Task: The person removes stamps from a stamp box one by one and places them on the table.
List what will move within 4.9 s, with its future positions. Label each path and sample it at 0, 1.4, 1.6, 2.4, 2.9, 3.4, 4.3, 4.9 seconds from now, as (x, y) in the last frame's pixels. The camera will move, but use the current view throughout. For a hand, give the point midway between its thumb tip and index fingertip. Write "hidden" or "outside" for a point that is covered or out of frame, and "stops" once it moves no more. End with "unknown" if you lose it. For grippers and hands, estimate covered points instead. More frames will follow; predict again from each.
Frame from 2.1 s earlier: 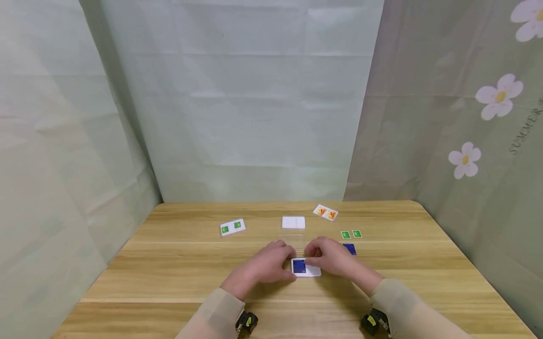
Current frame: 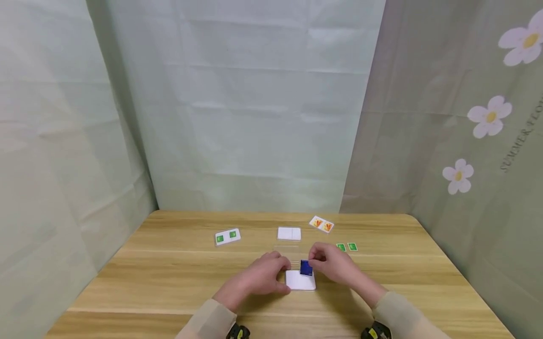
blue stamp: (306, 267) (359, 259) stops
right hand: (301, 264) (351, 253) (355, 253) (352, 256) (353, 256) (353, 256) (334, 255) (310, 268)

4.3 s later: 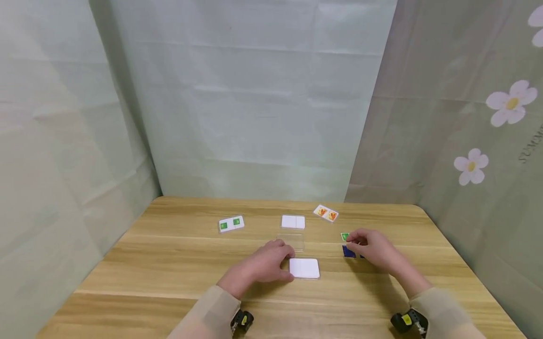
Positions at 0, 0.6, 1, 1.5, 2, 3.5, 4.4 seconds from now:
left hand: (284, 270) (285, 270) (285, 269) (285, 269) (282, 261) (278, 240) (282, 244)
right hand: (338, 246) (313, 259) (308, 267) (306, 272) stops

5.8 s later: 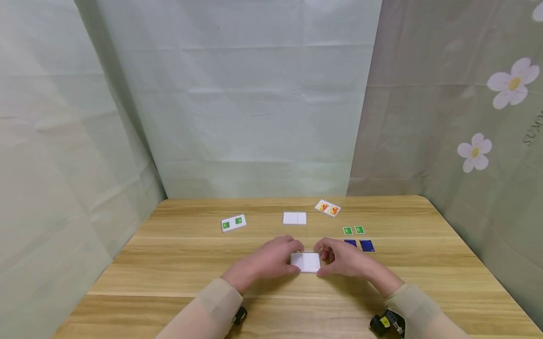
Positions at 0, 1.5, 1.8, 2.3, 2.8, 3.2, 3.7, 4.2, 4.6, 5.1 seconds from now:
white stamp box base: (305, 263) (304, 262) (303, 262) (300, 259) (285, 250) (274, 243) (272, 242) (265, 232) (262, 223) (263, 217)
clear plastic lid: (305, 260) (304, 261) (303, 262) (300, 258) (285, 249) (274, 242) (272, 242) (265, 231) (262, 222) (262, 216)
left hand: (292, 263) (288, 264) (288, 264) (286, 262) (270, 252) (260, 245) (259, 255) (255, 246) (254, 236) (255, 228)
right hand: (307, 266) (306, 268) (306, 267) (302, 262) (292, 253) (281, 252) (277, 257) (268, 246) (264, 236) (262, 229)

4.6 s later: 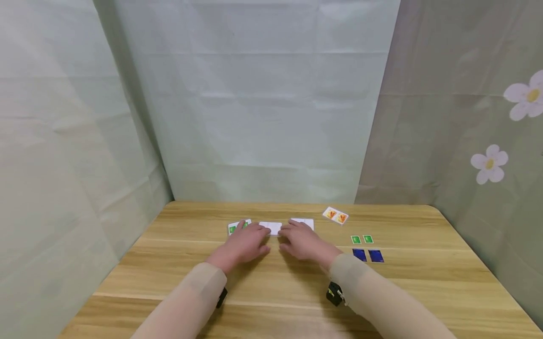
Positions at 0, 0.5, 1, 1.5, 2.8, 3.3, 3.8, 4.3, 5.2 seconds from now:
white stamp box with green stamps: (238, 226) (238, 226) (241, 226) (244, 226) (245, 236) (255, 243) (271, 251) (286, 257) (301, 263)
clear plastic lid: (238, 225) (238, 225) (241, 225) (244, 226) (245, 235) (255, 242) (271, 250) (286, 256) (301, 262)
green stamp: (246, 224) (246, 225) (246, 225) (245, 225) (249, 233) (261, 241) (277, 248) (292, 255) (307, 262)
left hand: (261, 241) (262, 234) (250, 233) (234, 233) (229, 237) (241, 245) (257, 250) (271, 256) (286, 266)
right hand: (271, 241) (269, 234) (266, 235) (254, 238) (247, 249) (260, 260) (275, 271) (291, 277) (307, 281)

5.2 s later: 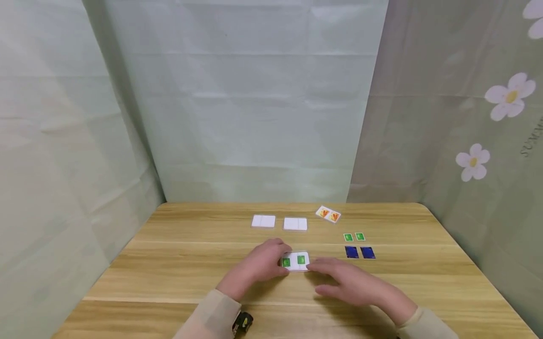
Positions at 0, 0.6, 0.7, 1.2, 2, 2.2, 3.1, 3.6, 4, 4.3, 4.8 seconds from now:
clear plastic lid: (295, 260) (297, 262) (297, 262) (297, 262) (297, 262) (298, 261) (297, 260) (292, 249) (277, 246) (269, 244) (264, 244)
left hand: (281, 264) (281, 266) (281, 266) (283, 266) (283, 265) (283, 264) (284, 261) (278, 251) (263, 247) (254, 244) (249, 245)
right hand: (301, 278) (298, 265) stops

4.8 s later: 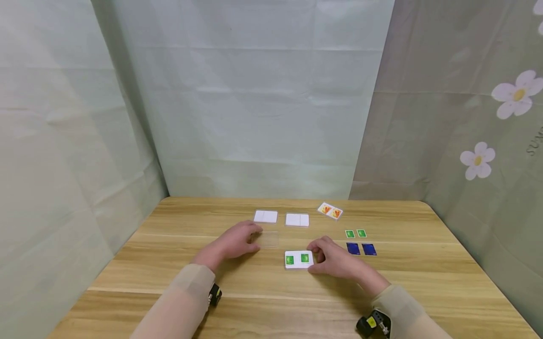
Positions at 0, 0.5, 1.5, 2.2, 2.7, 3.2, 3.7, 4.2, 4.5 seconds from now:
green stamp: (305, 258) (305, 258) (305, 258) (305, 258) (304, 258) (304, 255) (308, 246) (332, 232) (335, 231)
left hand: (251, 240) (251, 240) (281, 261) stops
right hand: (299, 263) (299, 263) (299, 264) (298, 263) (298, 257) (298, 256) (304, 246) (326, 231) (329, 230)

